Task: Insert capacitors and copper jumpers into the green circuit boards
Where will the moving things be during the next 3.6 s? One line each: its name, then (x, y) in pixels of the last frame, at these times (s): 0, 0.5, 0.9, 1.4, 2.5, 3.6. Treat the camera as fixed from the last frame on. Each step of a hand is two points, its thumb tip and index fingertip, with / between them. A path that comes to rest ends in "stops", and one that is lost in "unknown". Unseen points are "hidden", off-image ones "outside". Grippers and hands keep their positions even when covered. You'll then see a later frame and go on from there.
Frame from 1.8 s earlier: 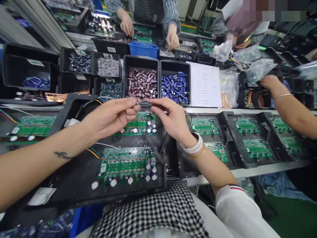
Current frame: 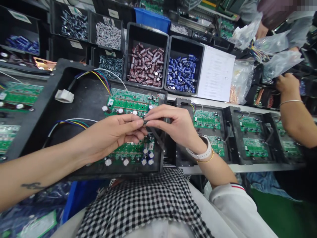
small black capacitor: (145, 122) (155, 134) (156, 133) (155, 134) hidden hidden
small black capacitor: hidden hidden hidden hidden (193, 156) (219, 111)
left hand: (147, 122)/(146, 128) (151, 177)/(158, 181) (162, 184)/(157, 194) (163, 186)/(156, 189) (201, 157)/(193, 158) (202, 135)/(205, 138)
right hand: (148, 123)/(145, 122) (157, 136)/(155, 141) (157, 136)/(155, 140) (157, 136)/(156, 141) (195, 149)/(187, 146) (222, 110)/(220, 113)

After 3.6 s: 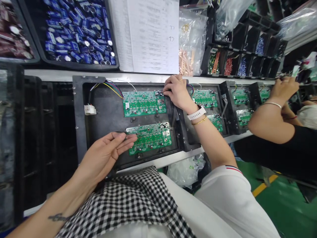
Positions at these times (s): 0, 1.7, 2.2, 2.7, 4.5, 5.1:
black tray with two green circuit boards: (130, 122) (130, 122) (130, 122) (130, 122) (129, 140) (87, 148)
small black capacitor: (126, 135) (171, 128) (170, 125) (169, 126) hidden hidden
right hand: (165, 90)/(165, 94) (172, 127)/(169, 130) (172, 124)/(171, 128) (172, 124)/(171, 127) (71, 187)/(55, 183) (44, 193)/(21, 172)

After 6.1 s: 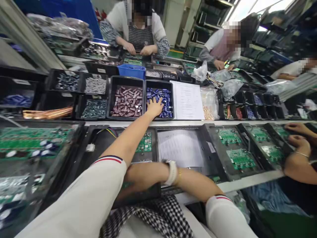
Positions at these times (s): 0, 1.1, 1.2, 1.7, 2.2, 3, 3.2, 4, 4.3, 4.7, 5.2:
black tray with two green circuit boards: (121, 159) (114, 159) stops
handful of blue capacitors: (156, 102) (143, 114) (141, 116) (124, 190) (127, 184) (126, 182) (127, 184) (127, 185) (129, 187) (135, 198) (137, 204)
blue capacitor: hidden hidden hidden hidden (134, 166) (146, 146) (146, 146) (147, 143) stops
blue capacitor: hidden hidden hidden hidden hidden hidden hidden (134, 171) (144, 162) (147, 147) (147, 149)
right hand: (122, 183)/(119, 176) (152, 144)/(149, 143) (151, 143)/(147, 142) (149, 142)/(147, 142) (136, 166)/(134, 162) (148, 148)/(147, 148) (148, 148)/(147, 148) (142, 161)/(136, 155) (146, 160)/(142, 158) (151, 143)/(150, 144) (152, 142)/(151, 143)

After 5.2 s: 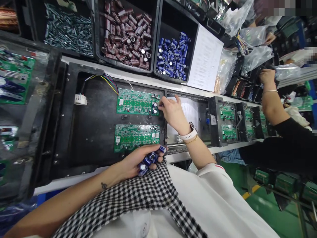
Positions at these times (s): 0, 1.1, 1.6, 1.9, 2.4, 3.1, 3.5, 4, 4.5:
handful of blue capacitors: (150, 161) (146, 150) (137, 156) (136, 154) (144, 176) (140, 178) (134, 182) (137, 177) (139, 168)
blue capacitor: (162, 149) (161, 113) stops
blue capacitor: hidden hidden hidden (141, 143) (157, 141) stops
blue capacitor: hidden hidden hidden hidden hidden (152, 164) (157, 147) (156, 147) (154, 146)
left hand: (160, 146)/(165, 150) (153, 132)/(157, 138) (141, 137)/(148, 144) (140, 136)/(149, 138) (153, 163)/(160, 161) (154, 162)/(159, 156) (144, 176)/(152, 172) (147, 164)/(150, 164) (147, 156)/(152, 155)
right hand: (162, 106)/(159, 106) (163, 115)/(162, 113) (162, 113)/(162, 113) (159, 116)/(158, 115) (158, 142)/(155, 139) (154, 161)/(151, 155) (157, 148)/(154, 145) (156, 149)/(155, 144) (158, 152)/(152, 146)

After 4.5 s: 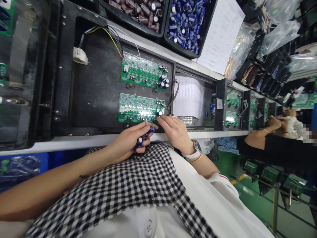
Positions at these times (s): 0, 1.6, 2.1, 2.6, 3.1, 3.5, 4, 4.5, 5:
handful of blue capacitors: (143, 138) (149, 138) (191, 45) hidden hidden hidden hidden hidden hidden
blue capacitor: hidden (159, 127) (199, 102) (168, 121) (165, 120) stops
handful of brown capacitors: hidden hidden hidden outside (153, 50) (156, 96) (132, 110) (124, 105) (123, 102)
brown capacitor: hidden hidden hidden hidden hidden hidden (154, 88) (152, 81) (146, 82)
left hand: (152, 126)/(157, 127) (159, 123)/(158, 129) (194, 26)/(196, 38) (168, 3)/outside outside (167, 83)/(168, 83) (138, 92)/(145, 93) (131, 87)/(136, 88) (124, 85)/(134, 89)
right hand: (162, 126)/(156, 120) (164, 119)/(162, 116) (198, 106)/(202, 99) (171, 124)/(169, 120) (165, 125)/(164, 122) (176, 115)/(171, 105) (156, 90)/(148, 81) (150, 80)/(147, 80) (144, 82)/(146, 81)

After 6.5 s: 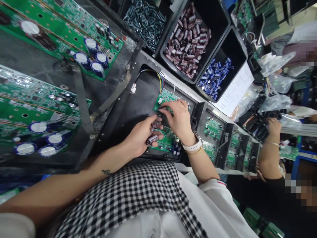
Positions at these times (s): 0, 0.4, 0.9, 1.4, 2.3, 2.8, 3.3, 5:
handful of brown capacitors: (154, 132) (153, 134) (149, 128) (199, 161) (208, 147) (209, 148) (208, 148) hidden
brown capacitor: (161, 109) (160, 107) (156, 102) (158, 105) stops
brown capacitor: hidden hidden hidden (224, 136) (217, 135) (220, 136) (214, 132) hidden
left hand: (158, 117)/(162, 120) (159, 119)/(160, 120) (154, 117)/(159, 118) (205, 154)/(208, 156) (211, 140)/(215, 145) (213, 140)/(214, 146) (214, 142)/(214, 144) unknown
right hand: (161, 109)/(160, 108) (161, 107)/(158, 107) (158, 111)/(154, 108) (223, 136)/(220, 134) (219, 135)/(214, 133) (219, 137)/(216, 134) (215, 133)/(211, 131) (212, 131)/(209, 129)

